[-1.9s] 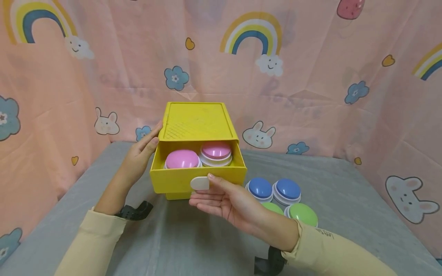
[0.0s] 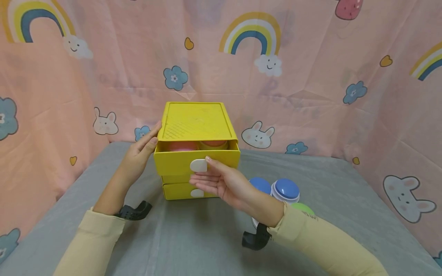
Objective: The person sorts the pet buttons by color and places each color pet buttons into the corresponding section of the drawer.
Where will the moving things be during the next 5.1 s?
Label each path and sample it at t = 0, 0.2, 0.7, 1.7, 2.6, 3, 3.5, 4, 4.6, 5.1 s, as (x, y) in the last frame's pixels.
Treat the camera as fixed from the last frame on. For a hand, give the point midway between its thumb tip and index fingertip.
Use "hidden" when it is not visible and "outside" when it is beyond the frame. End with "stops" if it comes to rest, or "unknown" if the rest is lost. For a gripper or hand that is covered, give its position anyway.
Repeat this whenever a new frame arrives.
right hand: (207, 163) (207, 161) (207, 158) (207, 155) (207, 153) (207, 152) (210, 160) (213, 171) (210, 176) (207, 175)

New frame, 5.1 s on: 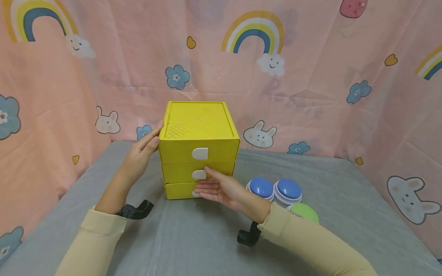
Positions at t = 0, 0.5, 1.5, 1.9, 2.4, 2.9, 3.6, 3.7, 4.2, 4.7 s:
yellow drawer with white handle: (198, 172) (199, 173) (198, 176) (199, 179) (199, 181) (199, 183) (199, 187) (199, 188) (198, 192) (199, 194)
right hand: (209, 175) (208, 174) (209, 177) (209, 181) (209, 184) (208, 190) (209, 199) (209, 200) (209, 209) (209, 215)

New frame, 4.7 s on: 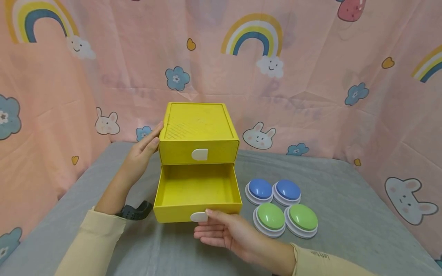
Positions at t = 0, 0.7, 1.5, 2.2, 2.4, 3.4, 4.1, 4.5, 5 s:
yellow drawer with white handle: (198, 195) (198, 199) (198, 203) stops
right hand: (209, 215) (209, 224) (209, 232) (210, 235) (213, 243) (269, 178) (268, 175) (269, 177) (268, 180)

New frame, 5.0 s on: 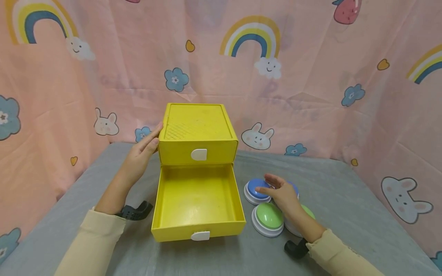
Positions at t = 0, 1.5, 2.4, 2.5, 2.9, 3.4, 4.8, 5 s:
blue pet button with white base: (258, 191) (258, 191) (260, 176) (259, 175) (251, 174) (231, 180) (190, 195) (186, 197)
right hand: (266, 180) (264, 188) (266, 171) (266, 170) (258, 169) (239, 175) (195, 191) (191, 193)

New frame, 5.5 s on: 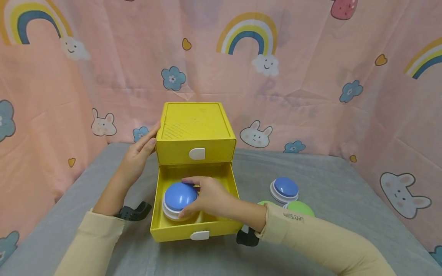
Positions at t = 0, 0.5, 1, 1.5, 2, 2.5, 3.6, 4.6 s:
right hand: (186, 196) (186, 198) (184, 199) (188, 195) (217, 182) (244, 175) (289, 168) (293, 182)

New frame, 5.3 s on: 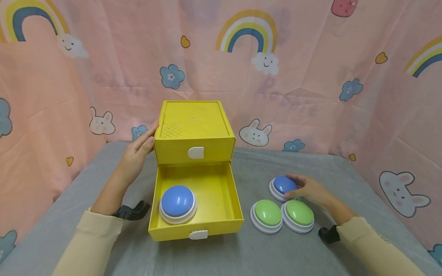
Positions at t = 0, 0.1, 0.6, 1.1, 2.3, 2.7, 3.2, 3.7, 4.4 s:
blue pet button with white base: (284, 188) (284, 188) (283, 187) (280, 179) (255, 176) (247, 176) (234, 176) (220, 178) (212, 182)
right hand: (289, 184) (289, 184) (288, 184) (286, 175) (264, 174) (254, 174) (242, 173) (227, 174) (219, 179)

